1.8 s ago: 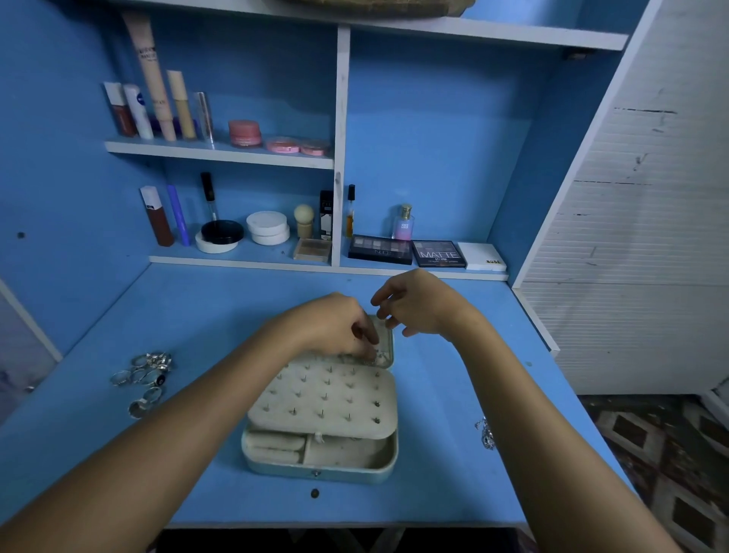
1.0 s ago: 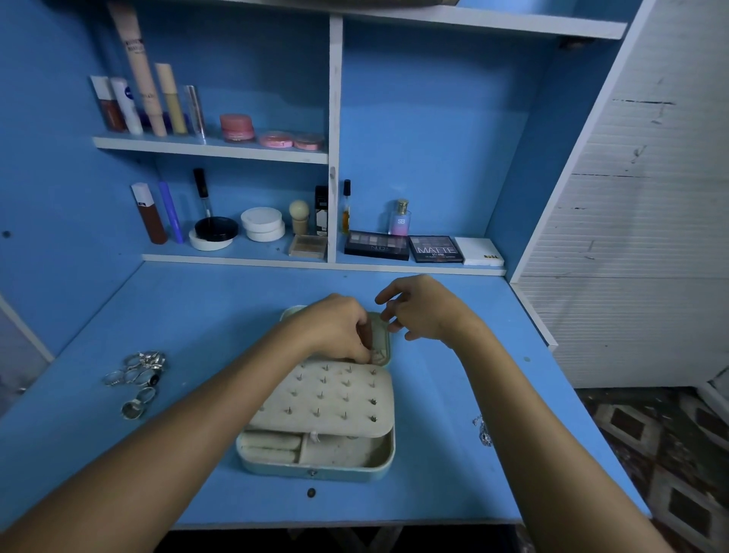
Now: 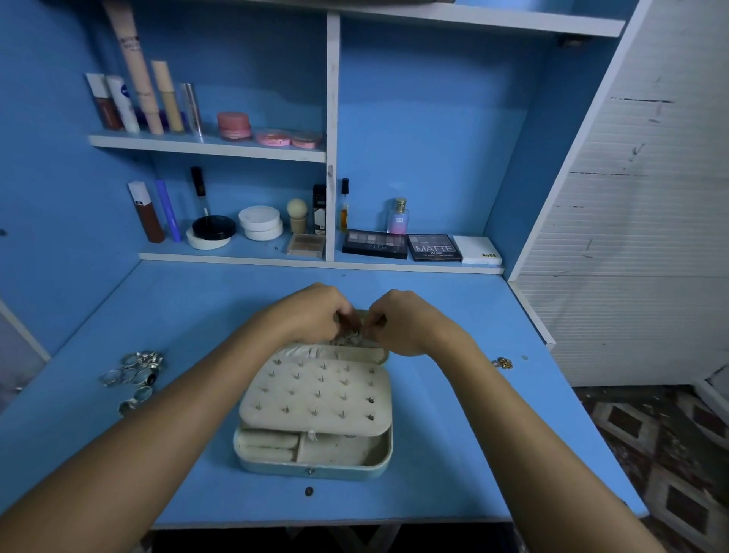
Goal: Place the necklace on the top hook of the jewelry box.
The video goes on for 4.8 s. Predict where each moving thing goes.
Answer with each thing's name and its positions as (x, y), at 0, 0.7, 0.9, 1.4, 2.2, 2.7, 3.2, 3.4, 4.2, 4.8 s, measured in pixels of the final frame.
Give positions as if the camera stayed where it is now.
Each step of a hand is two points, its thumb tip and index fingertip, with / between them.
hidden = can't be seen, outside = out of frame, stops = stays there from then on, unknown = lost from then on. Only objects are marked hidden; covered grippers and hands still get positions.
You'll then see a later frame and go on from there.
silver pendant necklace: (482, 429) (482, 429) (482, 429) (482, 429) (482, 429) (482, 429) (482, 429) (482, 429) (488, 429) (464, 389)
left hand: (326, 322)/(356, 330) (338, 332)/(349, 341) (345, 335)/(356, 347) (348, 332)/(364, 341) (358, 350)/(354, 350) (387, 336)/(391, 340) (466, 403)/(469, 396) (481, 413)/(485, 400) (468, 391)/(462, 401) (442, 335)/(460, 345)
right hand: (374, 329)/(369, 336) (386, 347)/(372, 352) (387, 344)/(373, 352) (383, 343)/(372, 348) (384, 348)/(377, 349) (416, 327)/(415, 330) (478, 394)/(480, 396) (486, 428)/(495, 423) (491, 421)/(488, 409) (468, 352)/(467, 362)

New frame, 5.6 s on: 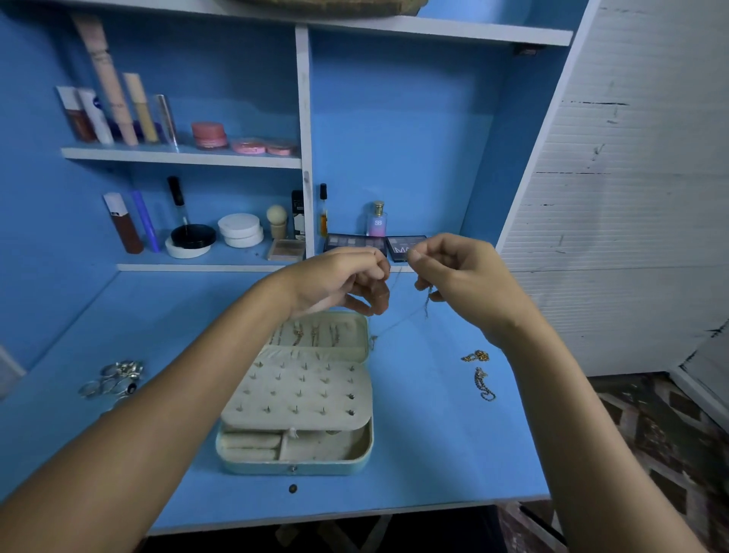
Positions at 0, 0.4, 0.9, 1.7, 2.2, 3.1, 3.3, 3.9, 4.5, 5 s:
silver pendant necklace: (408, 310) (413, 328) (396, 324) (350, 319) (352, 337) (353, 335) (352, 335) (354, 331) (352, 336) (350, 336)
left hand: (385, 274)/(384, 283) (371, 254)/(372, 282) (345, 251)/(355, 265) (314, 274)/(327, 279) (326, 304)/(347, 305) (323, 324)/(342, 332) (325, 325)/(344, 333) (346, 321)/(350, 300) (327, 332)/(343, 320) (334, 343)/(343, 335)
right hand: (411, 251)/(410, 264) (390, 259)/(392, 272) (379, 259)/(378, 271) (355, 278)/(356, 287) (364, 306)/(369, 310) (371, 324)/(370, 318) (370, 329)/(370, 321) (369, 307)/(358, 305) (362, 331)/(367, 329) (360, 323)/(353, 318)

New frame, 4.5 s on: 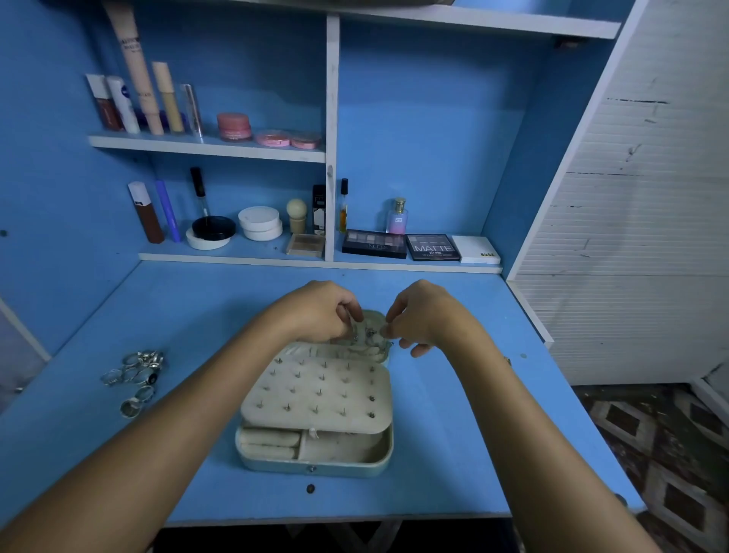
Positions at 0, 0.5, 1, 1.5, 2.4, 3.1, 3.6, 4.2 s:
left hand: (347, 330)/(364, 319) (354, 342)/(363, 334) (355, 345)/(356, 347) (355, 328)/(375, 337) (364, 326)/(370, 330) (343, 330)/(367, 341) (351, 328)/(367, 345) (361, 333)/(378, 345)
right hand: (383, 331)/(388, 329) (381, 323)/(374, 317) (394, 320)/(370, 324) (397, 327)/(390, 338) (391, 343)/(382, 348) (389, 349)/(376, 350) (395, 349)/(380, 352) (397, 351)/(378, 352)

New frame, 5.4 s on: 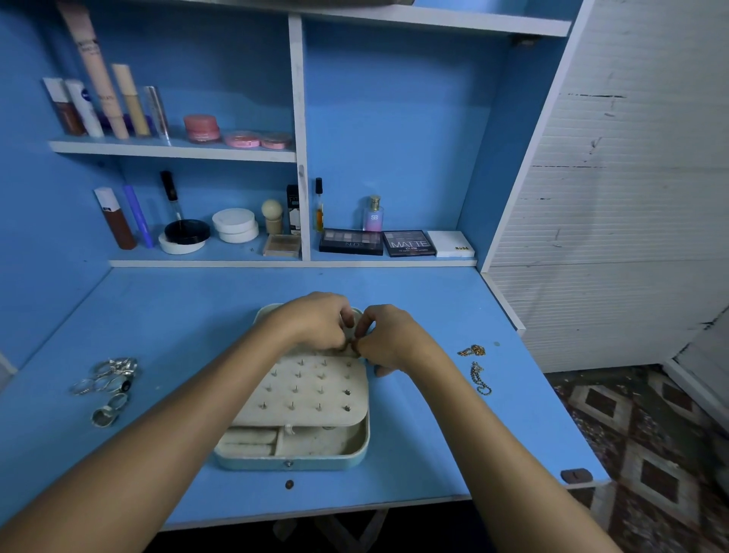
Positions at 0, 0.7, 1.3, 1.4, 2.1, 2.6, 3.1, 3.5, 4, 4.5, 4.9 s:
gold chain necklace: (472, 351) (472, 351) (472, 351) (474, 349) (473, 350) (475, 348) (473, 343) (474, 333) (456, 313) (369, 304) (347, 311)
left hand: (341, 342)/(352, 324) (417, 325)/(420, 322) (461, 346)/(463, 341) (465, 349)/(467, 344) (452, 347)/(448, 351) (454, 337)/(463, 346) (453, 328)/(453, 336) (462, 314)/(449, 334) (436, 299)/(428, 317) (391, 282)/(399, 294) (358, 282)/(362, 294)
right hand: (361, 344)/(354, 339) (447, 311)/(438, 316) (483, 349)/(470, 346) (482, 352)/(469, 349) (483, 351)/(467, 346) (485, 348)/(468, 346) (484, 333)/(474, 334) (481, 319)/(470, 317) (475, 308)/(466, 306) (406, 301)/(415, 283) (364, 292)/(375, 275)

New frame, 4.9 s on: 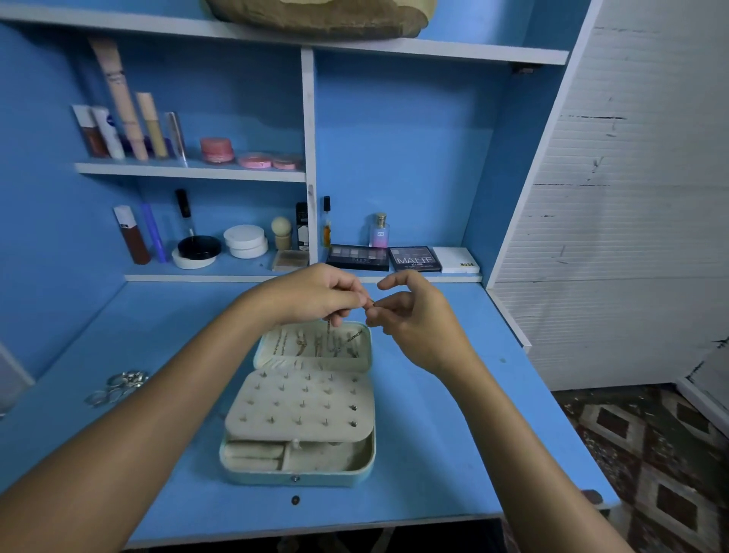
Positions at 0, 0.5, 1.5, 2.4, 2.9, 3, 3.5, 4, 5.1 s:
gold chain necklace: (353, 327) (355, 322) (354, 339) (359, 345) (355, 346) (355, 348) (362, 347) (356, 347) hidden
left hand: (364, 299)/(368, 310) (343, 310)/(348, 307) (327, 326)/(334, 322) (342, 341)/(356, 340) (350, 343)/(354, 334) (344, 341)/(353, 335) (358, 363)/(360, 351) (338, 339)/(364, 342) (349, 346)/(357, 357)
right hand: (369, 308)/(380, 291) (366, 304)/(361, 308) (375, 332)/(370, 335) (378, 341)/(368, 328) (370, 332)/(361, 316) (373, 331)/(362, 318) (383, 338)/(366, 338) (376, 350)/(363, 357) (360, 355)/(361, 357)

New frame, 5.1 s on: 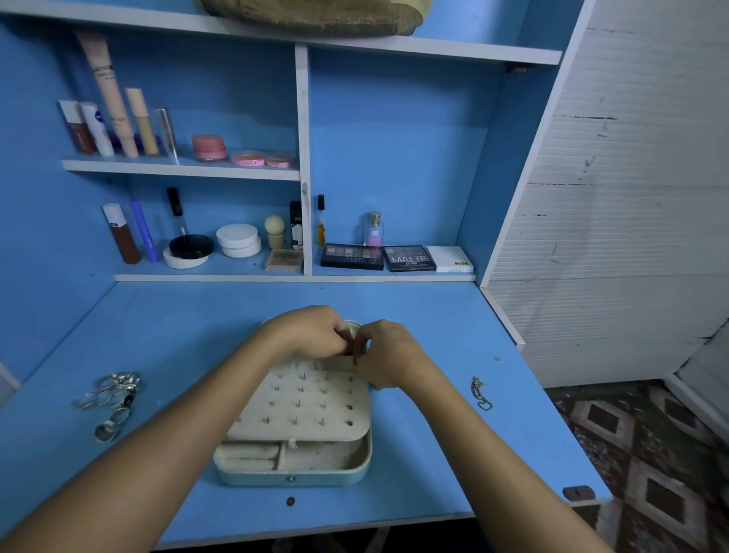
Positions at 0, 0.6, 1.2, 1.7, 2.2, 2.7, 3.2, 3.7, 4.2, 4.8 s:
left hand: (345, 346)/(353, 356) (347, 347)/(348, 360) (348, 349)/(338, 358) (349, 349)/(338, 357) (340, 347)/(340, 348) (368, 335)/(373, 336) (427, 353)/(428, 351) (472, 372)/(473, 372) (470, 383)/(480, 375) (478, 371)/(481, 373)
right hand: (357, 354)/(357, 356) (366, 358)/(357, 356) (369, 356)/(359, 357) (375, 359)/(362, 358) (368, 354)/(362, 350) (387, 339)/(381, 343) (464, 348)/(469, 360) (478, 392)/(489, 401) (496, 396)/(496, 398) (502, 395)/(499, 398)

